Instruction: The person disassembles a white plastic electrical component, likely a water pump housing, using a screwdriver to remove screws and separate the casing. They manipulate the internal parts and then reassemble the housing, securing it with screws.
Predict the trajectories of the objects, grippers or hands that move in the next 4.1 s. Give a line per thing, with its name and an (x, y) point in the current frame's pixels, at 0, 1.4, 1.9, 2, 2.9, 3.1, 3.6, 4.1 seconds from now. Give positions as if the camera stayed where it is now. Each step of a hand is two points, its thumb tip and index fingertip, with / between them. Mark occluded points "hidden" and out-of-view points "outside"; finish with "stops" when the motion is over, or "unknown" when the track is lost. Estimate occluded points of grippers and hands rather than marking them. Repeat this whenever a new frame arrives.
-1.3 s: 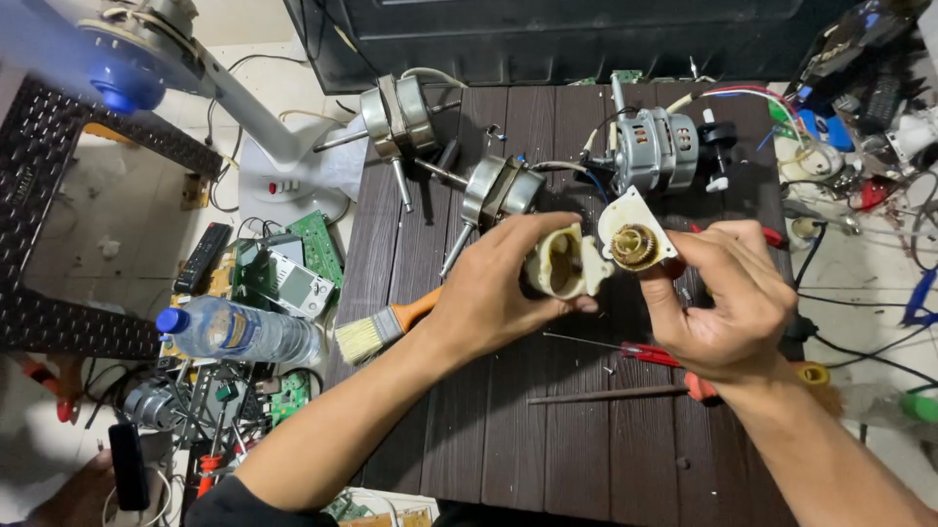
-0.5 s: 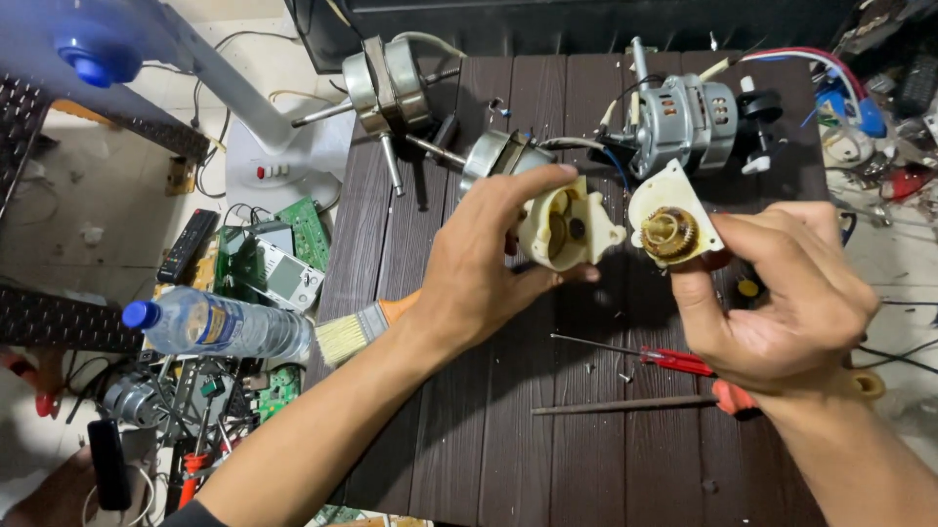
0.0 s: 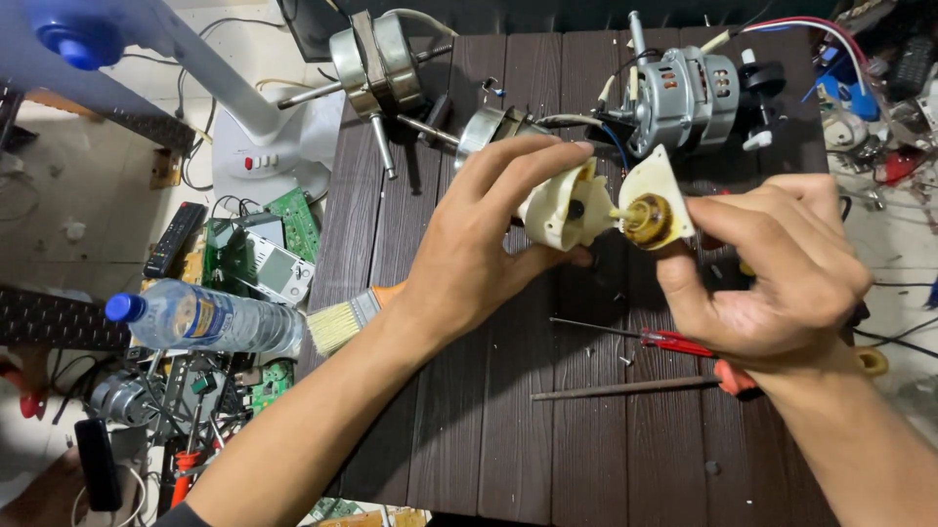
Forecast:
white plastic gearbox housing: (564, 209) (576, 225) (560, 238) (559, 246) (570, 249) (569, 249) stops
white plastic cover with gear and shaft: (654, 206) (662, 218) (656, 225) (651, 227) (614, 239) stops
left hand: (590, 251)/(580, 153) (598, 280)/(597, 176) (558, 263)/(593, 197) (559, 253)/(597, 210) (567, 228)/(600, 215) (562, 232)/(600, 215) (558, 230)/(600, 217) (520, 316)/(600, 211)
right hand: (666, 250)/(689, 213) (674, 268)/(695, 226) (665, 284)/(688, 228) (654, 284)/(683, 231) (637, 245)/(641, 245) stops

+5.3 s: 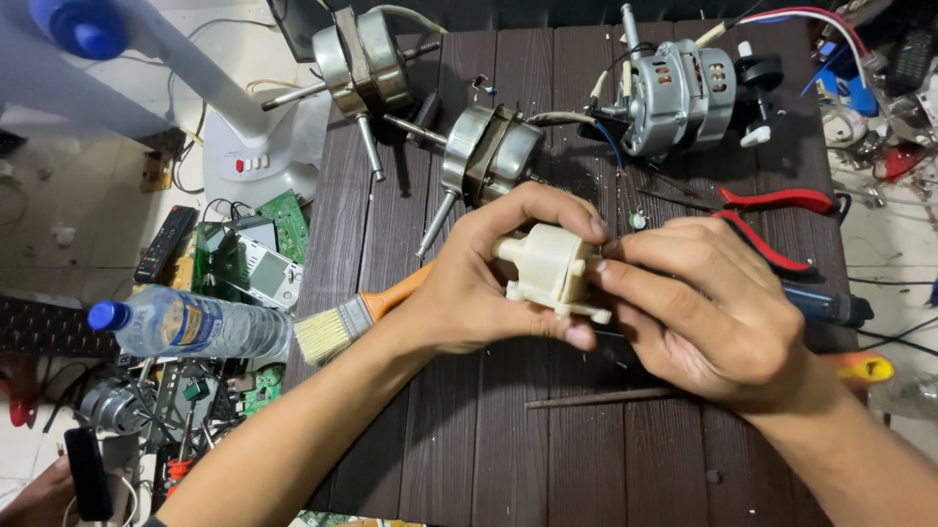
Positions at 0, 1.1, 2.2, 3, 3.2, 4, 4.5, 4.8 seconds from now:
white plastic gearbox housing: (547, 266) (535, 266) (601, 237) (610, 247) (601, 250) (577, 230) (583, 227) (577, 219)
white plastic cover with gear and shaft: (577, 274) (585, 270) (609, 274) (627, 277) (630, 270) (597, 231) (609, 230) (604, 222)
left hand: (582, 340)/(590, 239) (581, 333)/(587, 222) (578, 253)/(595, 194) (600, 281)/(603, 215) (619, 303)/(612, 208) (587, 246)/(599, 193) (606, 267)/(608, 186) (606, 255)/(606, 180)
right hand: (612, 308)/(604, 267) (618, 289)/(583, 248) (660, 273)/(656, 226) (679, 275)/(668, 229) (678, 259)/(663, 214) (654, 246)/(656, 222) (653, 234)/(644, 217) (645, 231)/(640, 203)

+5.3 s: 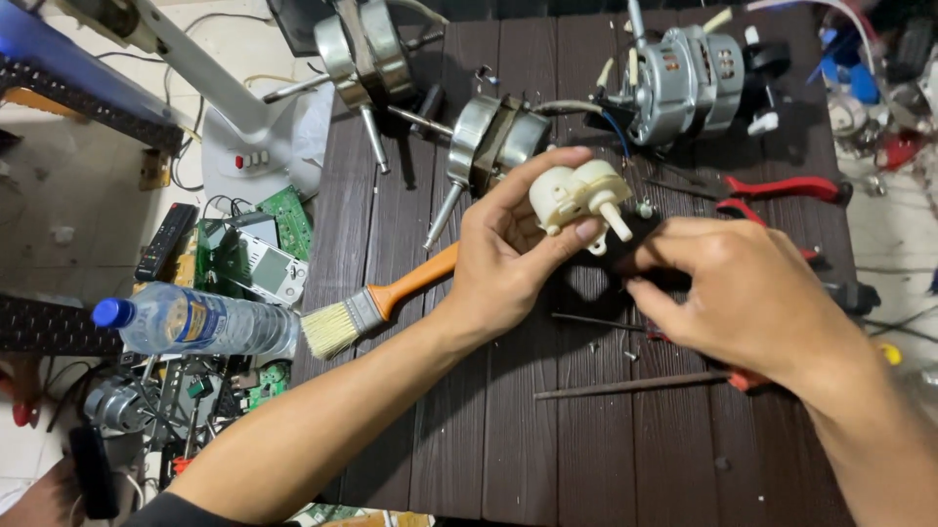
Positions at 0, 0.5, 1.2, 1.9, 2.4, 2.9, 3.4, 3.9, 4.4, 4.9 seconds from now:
right hand: (638, 286)/(629, 272) (635, 298)/(634, 284) (648, 215)/(657, 213) (633, 211)/(655, 211) (633, 211)/(645, 194) (630, 213)/(652, 201) (637, 208)/(639, 204) (642, 206)/(642, 206) (637, 215)/(652, 210) (633, 216)/(658, 214)

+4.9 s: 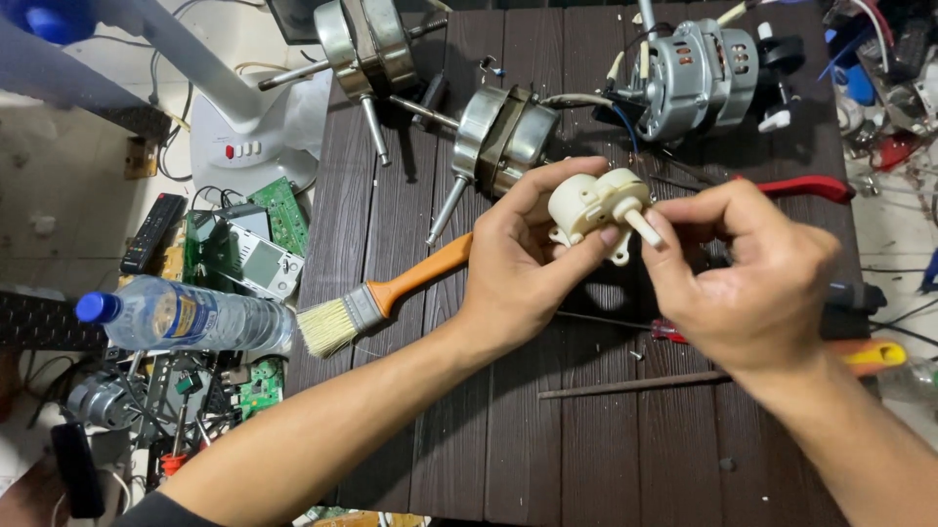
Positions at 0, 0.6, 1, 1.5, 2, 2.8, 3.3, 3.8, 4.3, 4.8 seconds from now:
white plastic gearbox housing: (582, 201) (565, 190) (563, 188) (562, 187) (563, 188) (562, 191) stops
white plastic cover with gear and shaft: (614, 203) (596, 186) stops
small red screwdriver: (660, 329) (660, 329) (662, 326) (770, 286) (748, 277) (725, 270) (731, 259) (730, 264) (737, 263) (741, 257)
left hand: (618, 236)/(602, 170) (600, 218)/(584, 158) (598, 216)/(585, 156) (597, 216)/(581, 157) (598, 218)/(586, 157) (600, 219)/(582, 163) stops
right hand: (645, 214)/(670, 213) (678, 188)/(686, 158) (673, 344)/(680, 320) (780, 309)/(796, 271) (752, 295)/(774, 265) (741, 287)/(785, 267) (735, 270)/(809, 269) (728, 269)/(792, 284) (737, 285)/(792, 250) (751, 271)/(803, 243)

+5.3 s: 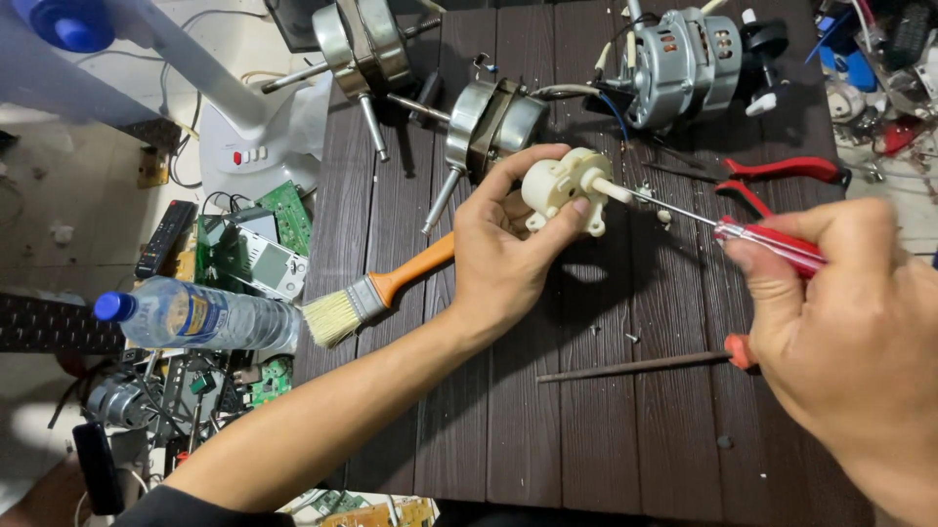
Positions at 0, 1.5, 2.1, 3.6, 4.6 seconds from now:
white plastic gearbox housing: (548, 184) (566, 201) (568, 201) (581, 207) (542, 152)
white plastic cover with gear and shaft: (583, 179) (599, 195) (601, 197) (615, 204) (579, 153)
small red screwdriver: (725, 228) (688, 236) hidden (683, 254) (655, 211)
left hand: (590, 204)/(567, 157) (607, 226)/(589, 176) (609, 227)/(592, 174) (611, 244)/(608, 179) (563, 192)/(543, 91)
right hand: (735, 237)/(794, 230) (716, 259)/(690, 222) (723, 267)/(660, 219) (697, 260)/(649, 231) (635, 263)/(636, 270)

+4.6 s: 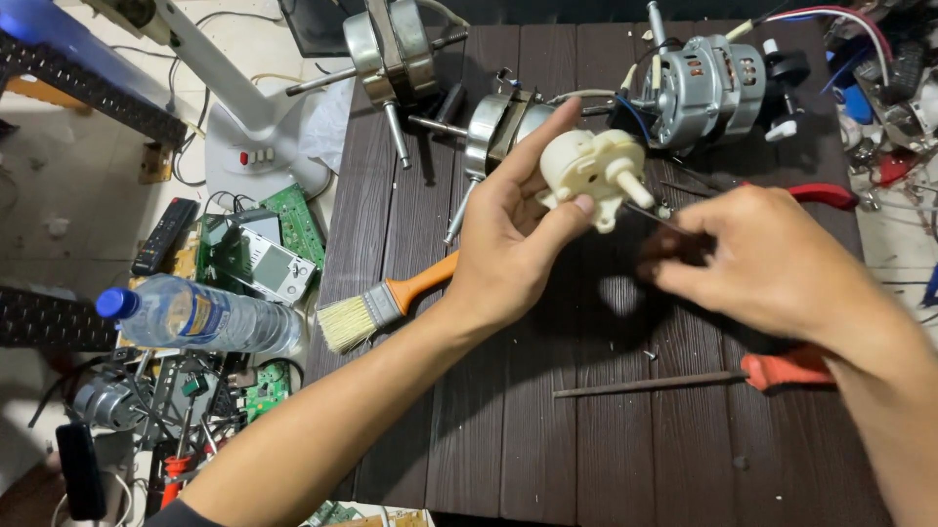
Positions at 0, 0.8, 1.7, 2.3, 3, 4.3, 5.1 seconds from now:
white plastic gearbox housing: (573, 164) (617, 177) (628, 196) (629, 196) (631, 203) (616, 201) (619, 202)
white plastic cover with gear and shaft: (610, 167) (654, 176) (662, 197) (661, 197) (662, 204) (645, 199) (652, 192)
small red screwdriver: (674, 227) (627, 331) (725, 262) (720, 261) (721, 262) (689, 258) (728, 254)
left hand: (593, 204)/(576, 105) (631, 224)/(620, 119) (642, 253)/(632, 148) (639, 250)/(633, 150) (641, 251)/(636, 160) (629, 230)/(621, 162) (632, 243)/(619, 162)
right hand: (652, 277)/(653, 284) (617, 352)/(622, 342) (665, 222)/(680, 217) (671, 216)/(690, 210) (671, 217)/(689, 211) (653, 218)/(656, 211) (652, 226)/(662, 221)

